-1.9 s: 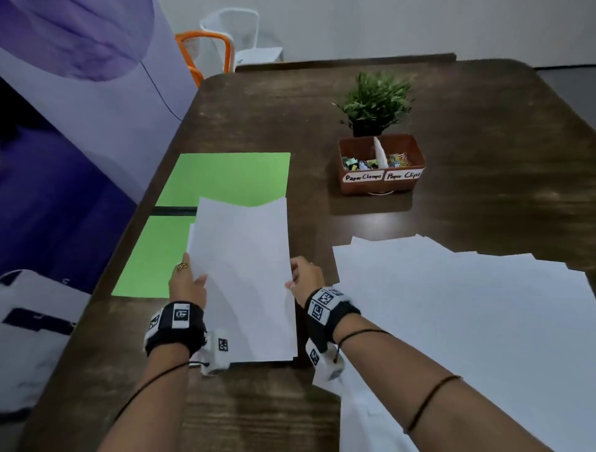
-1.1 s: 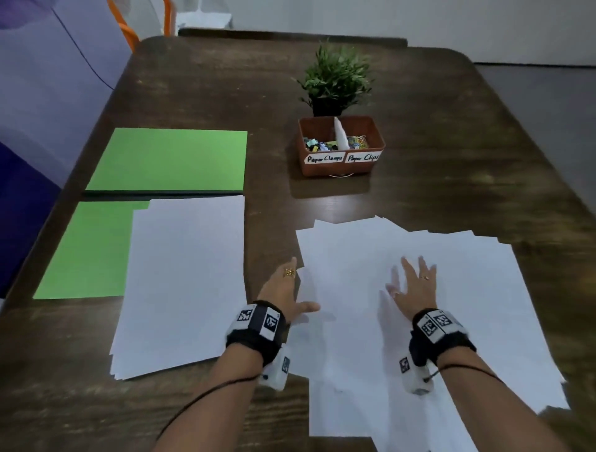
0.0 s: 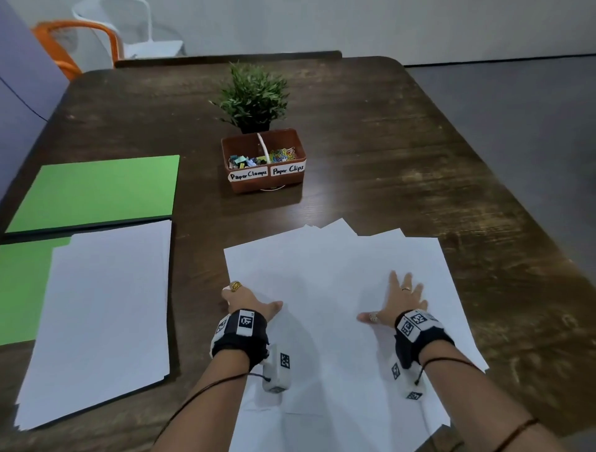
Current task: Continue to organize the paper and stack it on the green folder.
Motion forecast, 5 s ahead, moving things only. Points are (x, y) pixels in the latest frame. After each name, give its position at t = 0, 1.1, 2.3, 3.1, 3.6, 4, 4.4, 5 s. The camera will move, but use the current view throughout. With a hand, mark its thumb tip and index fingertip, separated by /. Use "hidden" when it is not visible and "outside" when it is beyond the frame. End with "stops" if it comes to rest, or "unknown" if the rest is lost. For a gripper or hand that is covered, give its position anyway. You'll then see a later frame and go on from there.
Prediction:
bunch of white paper sheets: (331, 312) (339, 281) (306, 280) (306, 270) (309, 274) (315, 266) (296, 306) (305, 258)
left hand: (282, 302)/(239, 289) (278, 302)/(288, 299) (268, 304)/(238, 262) (250, 276)/(252, 271) (256, 257)/(265, 259) (267, 277)/(263, 269) (260, 300)/(256, 292) (245, 282)/(241, 284)
right hand: (358, 317)/(396, 271) (367, 262)/(369, 234) (343, 276)/(350, 256) (349, 272)/(360, 258) (347, 276)/(350, 262) (355, 248)/(355, 233) (383, 272)/(381, 268) (385, 197)/(386, 194)

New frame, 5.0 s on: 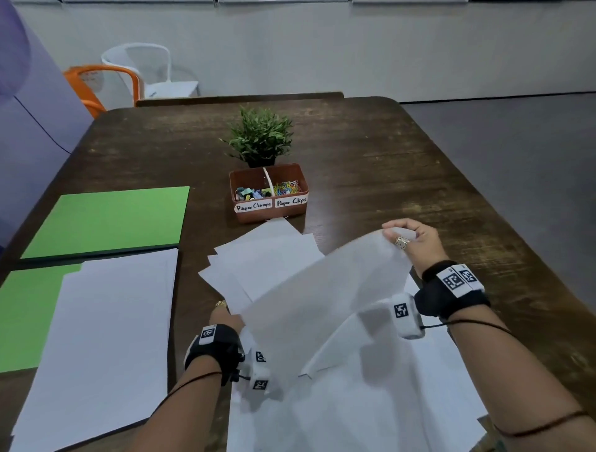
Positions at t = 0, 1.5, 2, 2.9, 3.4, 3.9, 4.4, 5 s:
bunch of white paper sheets: (303, 294) (295, 231) (301, 227) (303, 241) (299, 251) (301, 246) (300, 250) (304, 238)
left hand: (246, 312)/(242, 314) (263, 256)/(251, 250) (257, 229)/(250, 222) (262, 211)/(247, 200) (245, 223)/(217, 217) (231, 209)/(227, 206) (234, 212)/(226, 184) (247, 221)/(244, 213)
right hand: (383, 232)/(383, 229) (331, 252)/(336, 230) (340, 229)/(349, 236) (334, 216)/(343, 191) (333, 235)/(345, 214) (345, 210)/(356, 188) (339, 233)/(350, 211) (352, 213)/(360, 203)

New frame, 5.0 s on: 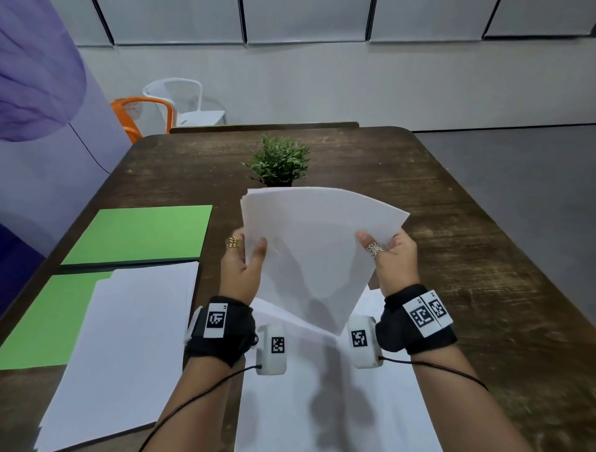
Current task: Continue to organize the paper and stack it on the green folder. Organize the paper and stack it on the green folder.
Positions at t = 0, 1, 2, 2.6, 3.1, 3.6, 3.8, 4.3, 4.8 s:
bunch of white paper sheets: (315, 253) (330, 268) (327, 266) (266, 264) (138, 339) (132, 349) stops
thin bunch of white sheets: hidden hidden hidden hidden hidden (288, 360) (288, 360) (308, 360) (324, 352)
left hand: (264, 235)/(262, 229) (286, 272)/(281, 267) (288, 268)/(282, 262) (215, 283)/(210, 281) (79, 360)/(73, 354) (177, 341)/(184, 326) (240, 353)/(239, 340) (271, 352)/(252, 348) (290, 356)/(279, 350)
right hand: (359, 232)/(367, 224) (346, 279)/(355, 267) (349, 279)/(354, 268) (314, 290)/(310, 286) (181, 337)/(179, 321) (283, 330)/(288, 314) (338, 356)/(364, 335) (338, 368)/(374, 345) (339, 366)/(371, 344)

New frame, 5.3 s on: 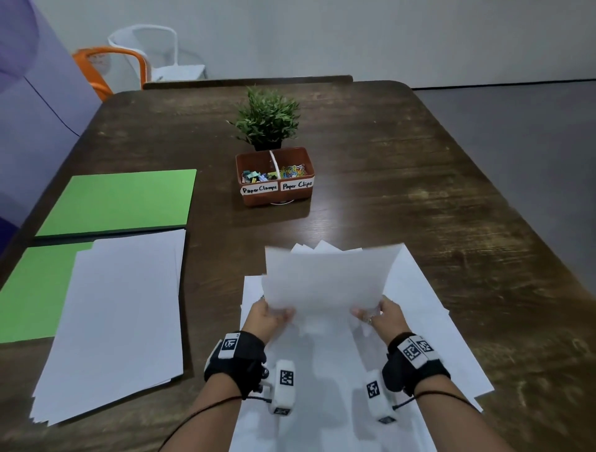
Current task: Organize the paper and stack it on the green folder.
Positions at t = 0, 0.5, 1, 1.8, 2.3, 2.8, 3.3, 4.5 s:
thin bunch of white sheets: (326, 284) (322, 196) (316, 241) (136, 295) (119, 310) (122, 321) stops
bunch of white paper sheets: hidden hidden hidden hidden (307, 318) (307, 318) (324, 322) (330, 328)
left hand: (292, 310)/(291, 304) (285, 226)/(256, 205) (272, 220)/(255, 200) (89, 289)/(85, 271) (145, 291)/(117, 262) (275, 316)/(244, 300) (284, 311)/(263, 311) (293, 318)/(276, 312)
right hand: (352, 312)/(360, 303) (345, 239)/(364, 247) (354, 226)/(366, 204) (188, 283)/(192, 274) (214, 283)/(222, 266) (344, 321)/(378, 290) (338, 331)/(371, 295) (343, 341)/(372, 296)

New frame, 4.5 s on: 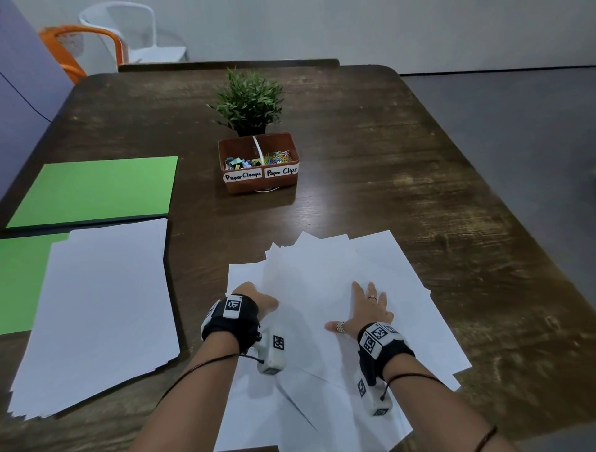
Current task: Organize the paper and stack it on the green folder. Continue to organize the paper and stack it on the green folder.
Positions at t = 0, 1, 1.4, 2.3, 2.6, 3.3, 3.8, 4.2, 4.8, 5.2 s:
bunch of white paper sheets: (312, 312) (303, 253) (297, 260) (293, 266) (297, 203) (295, 223) (122, 266) (84, 295) hidden hidden
left hand: (278, 304)/(261, 299) (249, 190)/(226, 159) (226, 215)/(206, 197) (257, 272)/(248, 276) (257, 222)/(247, 215) (258, 240)/(237, 224) (92, 279)/(78, 265) (71, 305)/(30, 324) (57, 282)/(49, 318) (56, 287)/(50, 313)
right hand: (328, 326)/(356, 281) (360, 246)/(361, 226) (343, 256)/(348, 244) (331, 280)/(333, 263) (332, 235)/(336, 209) (330, 246)/(338, 225) (201, 257)/(203, 247) (157, 286)/(173, 275) (140, 287)/(155, 293) (138, 283)/(162, 283)

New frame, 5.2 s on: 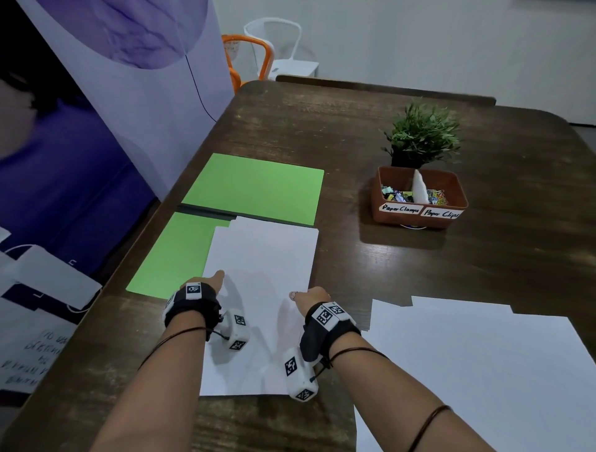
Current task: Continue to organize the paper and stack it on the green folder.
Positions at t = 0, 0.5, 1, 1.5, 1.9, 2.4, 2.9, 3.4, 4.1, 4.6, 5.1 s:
stack of white paper: (260, 303) (259, 303) (268, 298) (349, 180) (372, 197) (344, 237) (352, 211) (357, 229) (335, 229) (344, 238) (340, 237)
single white paper sheet: hidden hidden hidden (280, 313) (280, 313) (280, 313) (280, 313) (280, 313) (280, 313) (260, 285) (262, 285)
left hand: (222, 273)/(208, 293) (228, 271)/(202, 291) (247, 271)/(238, 263) (302, 237)/(292, 220) (308, 227)/(299, 214) (310, 227)/(281, 211) (314, 208)/(292, 194) (284, 159)/(298, 167) (294, 181)/(281, 178) (262, 267)/(214, 251) (251, 259)/(229, 257)
right hand: (293, 293)/(306, 297) (296, 295)/(310, 298) (297, 275)/(310, 296) (374, 229)/(370, 213) (397, 233)/(416, 222) (370, 251)/(381, 228) (366, 229)/(384, 210) (382, 228)/(402, 200) (369, 217)/(377, 206) (375, 220)/(382, 211) (368, 220)/(376, 210)

